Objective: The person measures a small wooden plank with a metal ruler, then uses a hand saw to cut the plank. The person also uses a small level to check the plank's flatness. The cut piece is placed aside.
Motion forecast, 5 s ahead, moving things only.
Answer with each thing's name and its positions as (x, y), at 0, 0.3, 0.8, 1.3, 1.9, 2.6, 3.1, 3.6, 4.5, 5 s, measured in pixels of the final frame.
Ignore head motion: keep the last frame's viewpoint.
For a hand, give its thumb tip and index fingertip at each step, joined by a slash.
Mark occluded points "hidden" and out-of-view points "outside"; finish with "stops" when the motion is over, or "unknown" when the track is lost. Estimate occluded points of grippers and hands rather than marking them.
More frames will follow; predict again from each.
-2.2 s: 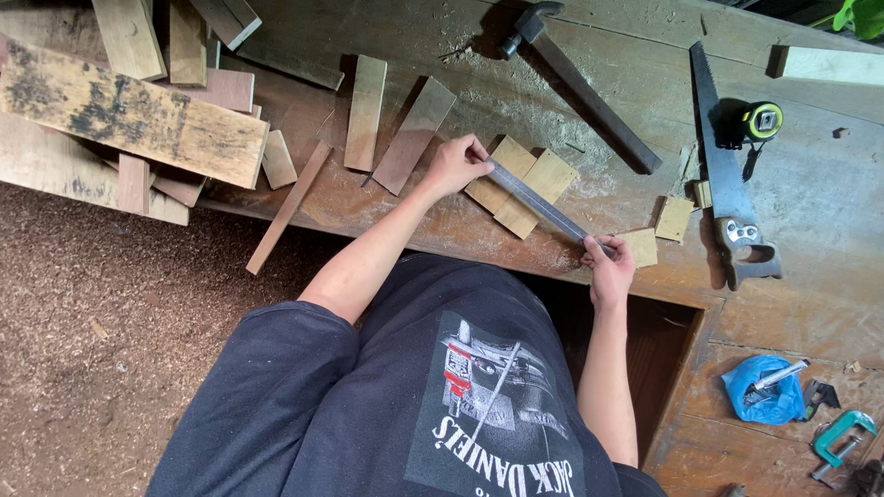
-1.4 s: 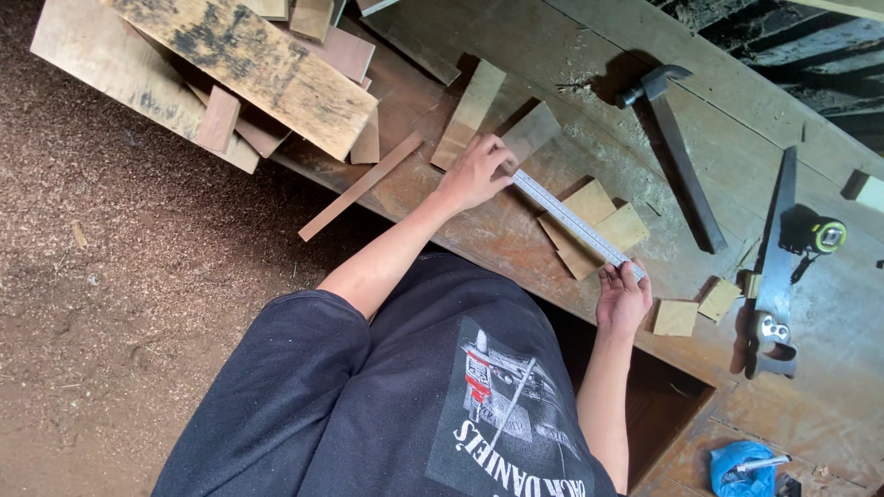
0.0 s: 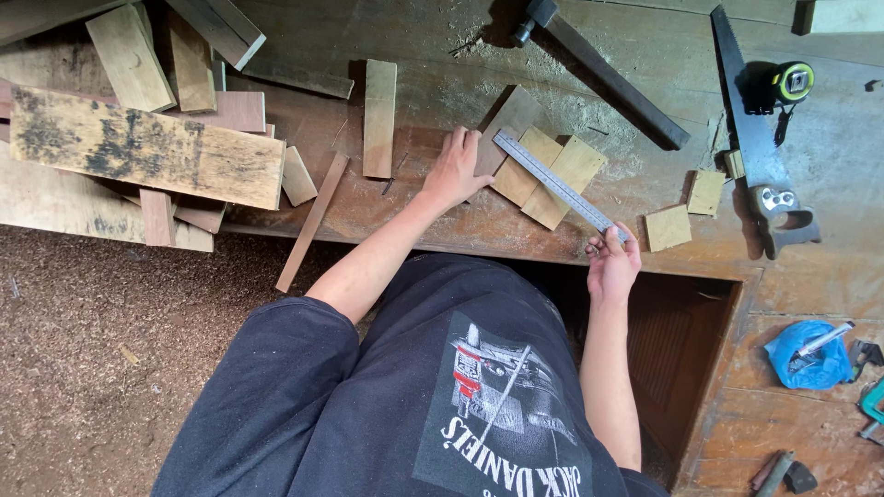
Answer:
steel ruler: (559, 188) (561, 187) (554, 184) (546, 180) (547, 179) (549, 180) (553, 181) (554, 179) (537, 179) (535, 176)
left hand: (491, 183)/(473, 130) (492, 188)/(477, 133) (500, 161)/(481, 127) (489, 153)/(479, 134) (487, 138)/(485, 127) (489, 141)/(483, 127) (488, 142)/(482, 127) (492, 142)/(483, 125) (480, 146)/(471, 125) (466, 150)/(464, 143)
right hand: (614, 230)/(616, 223) (608, 224)/(608, 224) (606, 215)/(618, 219) (596, 211)/(607, 217) (599, 212)/(604, 220) (601, 212)/(612, 218) (605, 211)/(610, 217) (607, 210)/(623, 217) (590, 214)/(605, 221) (598, 215)/(606, 208)

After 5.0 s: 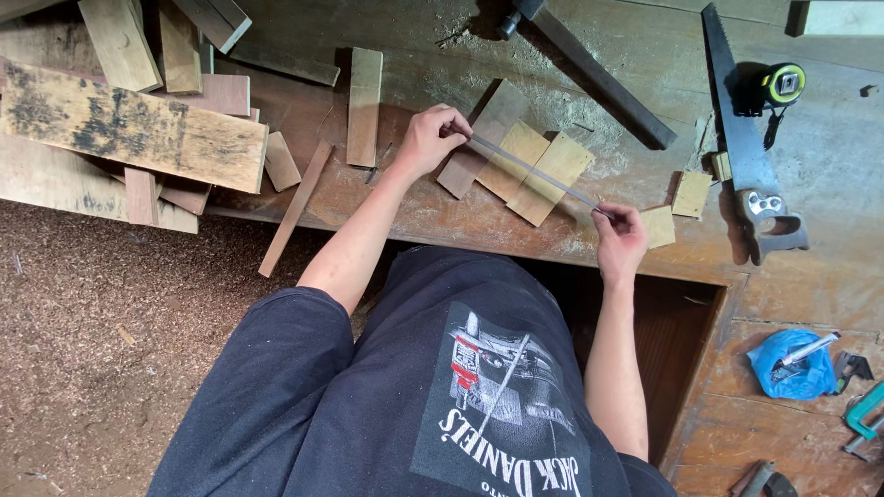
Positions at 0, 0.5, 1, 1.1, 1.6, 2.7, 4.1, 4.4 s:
left hand: (463, 140)/(462, 133) (457, 136)/(466, 133) (473, 124)/(472, 109) (474, 126)/(475, 113) (476, 135)/(475, 115) (472, 133)/(471, 114) stops
right hand: (595, 211)/(603, 205) (582, 218)/(585, 211) (580, 211)/(593, 197) (577, 208)/(592, 194) (571, 211)/(578, 189) (504, 185)/(505, 152) (494, 178)/(488, 138) (498, 178)/(491, 138)

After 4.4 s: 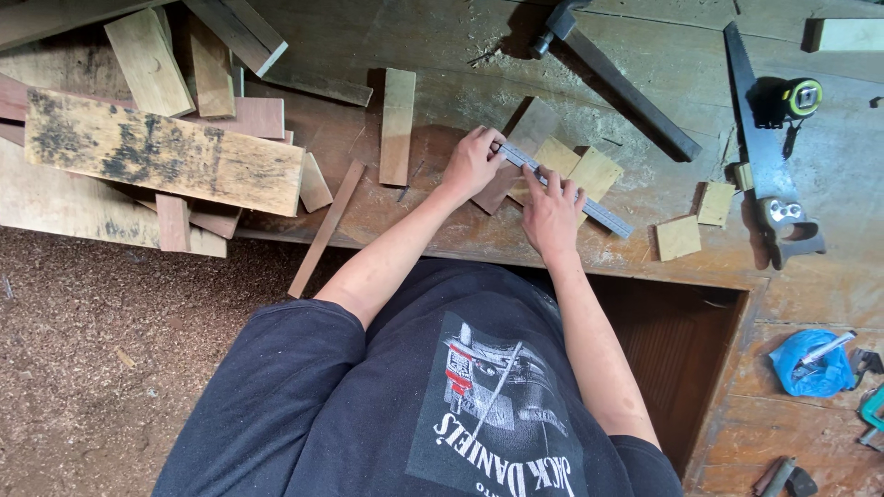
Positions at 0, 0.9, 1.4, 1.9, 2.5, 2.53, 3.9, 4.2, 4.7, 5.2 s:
right hand: (533, 205)/(527, 166) (591, 214)/(599, 187) (601, 228)/(606, 207) (603, 227)/(608, 208) stops

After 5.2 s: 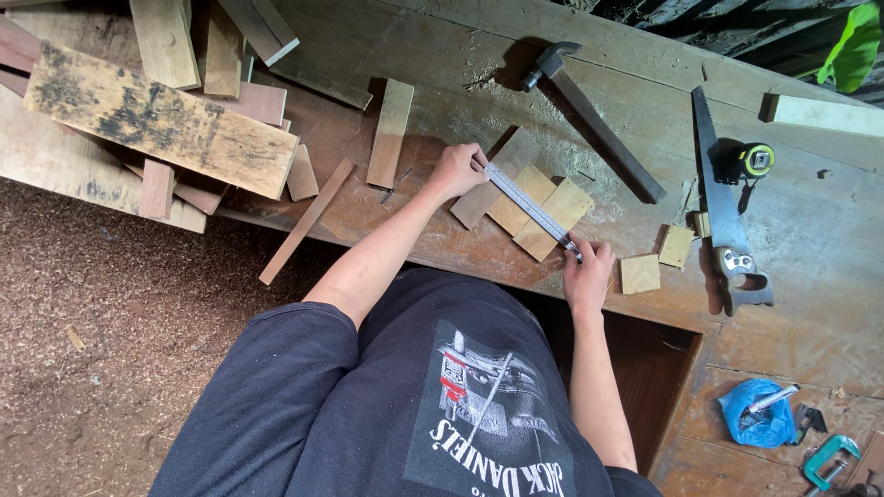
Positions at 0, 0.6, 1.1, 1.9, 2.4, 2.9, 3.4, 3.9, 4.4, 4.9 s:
steel ruler: (529, 207) (526, 205) (525, 205) (525, 208) (528, 211) (510, 194) (485, 239) (483, 204) (463, 230) (489, 263)
left hand: (486, 176)/(480, 166) (481, 176)/(478, 165) (480, 175)/(476, 163) (479, 179)/(475, 165) (482, 173)/(475, 166) (500, 171)/(483, 143) (477, 251)/(471, 254) (414, 202)/(410, 181) (421, 186)/(424, 171) (449, 224)/(456, 206)
right hand: (568, 254)/(571, 234) (568, 252)/(570, 232) (565, 252)/(569, 231) (566, 254)/(567, 233) (564, 256)/(567, 236) (524, 254)/(526, 236) (540, 207)/(534, 199) (549, 213)/(549, 206) (510, 278)/(516, 272) (527, 311)/(529, 305)

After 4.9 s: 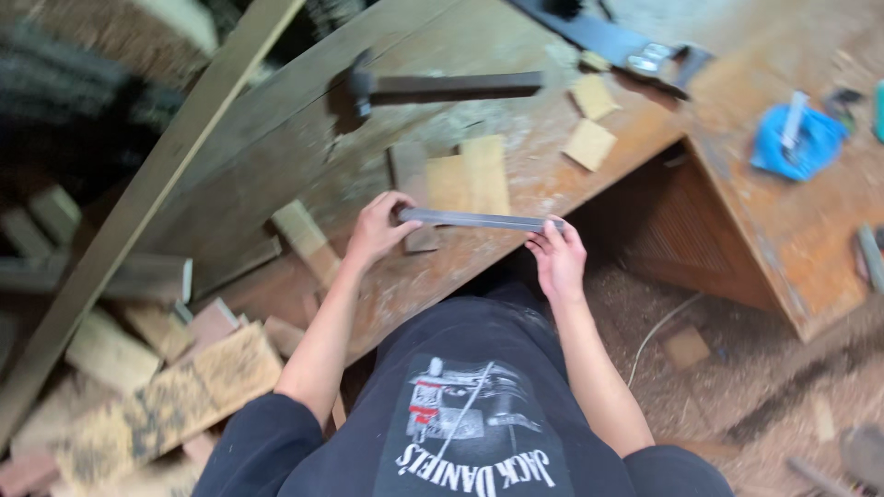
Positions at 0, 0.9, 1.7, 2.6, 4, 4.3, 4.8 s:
steel ruler: (481, 220) (628, 224) (785, 226) (761, 112) outside (832, 62) (520, 158)
black combination square head with level: outside outside outside outside outside (866, 97) (583, 165)
left hand: (418, 224)/(409, 205) (546, 228)/(543, 222) (687, 216)/(674, 208) (696, 141)/(689, 128) (842, 153)/(882, 124) (779, 115)/(751, 123) (530, 179)/(513, 170)
right hand: (551, 225)/(550, 218) (615, 219)/(613, 205) (753, 226)/(736, 213) (727, 135)/(724, 132) (858, 154)/(880, 145) (774, 138)/(762, 127) (571, 185)/(551, 167)

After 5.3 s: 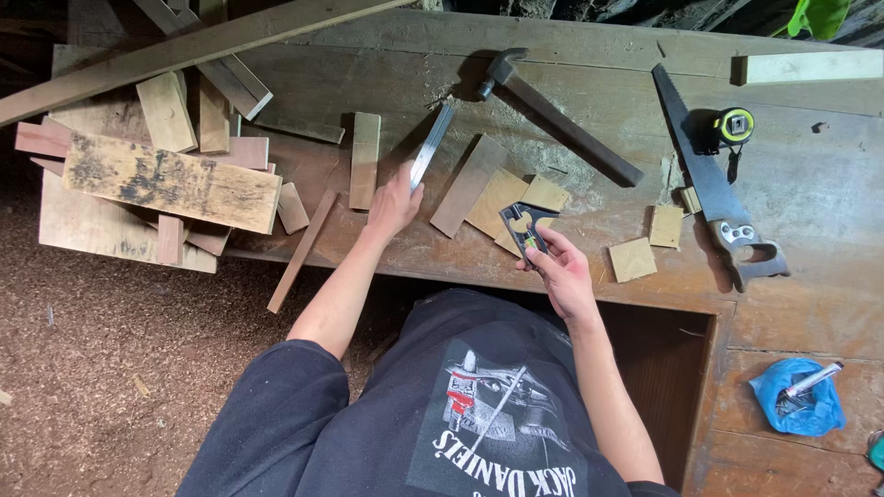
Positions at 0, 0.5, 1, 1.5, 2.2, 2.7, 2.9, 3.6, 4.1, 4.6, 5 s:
light yellow wooden plank: (535, 211) (535, 211) (511, 214) (541, 196) stops
black combination square head with level: (526, 226) (547, 208) (563, 205) (589, 173) (548, 188) (550, 193) (546, 196) (548, 193) (551, 198) (552, 199) (547, 192)
left hand: (420, 185)/(408, 160) (424, 174)/(417, 150) (542, 229)/(524, 160) (553, 204)/(557, 176) (539, 200)/(541, 183) (540, 205)/(545, 184) (537, 203)/(546, 186) (539, 200)/(548, 185) (541, 202)/(551, 187) (539, 202)/(552, 187) (534, 198)/(546, 183)
right hand: (532, 252)/(533, 229) (555, 226)/(555, 205) (576, 226)/(575, 203) (589, 202)/(605, 175) (560, 205)/(564, 185) (561, 209)/(568, 191) (560, 212)/(569, 192) (570, 214)/(573, 197) (571, 213)/(575, 198) (572, 214)/(575, 201) (562, 208)/(567, 194)

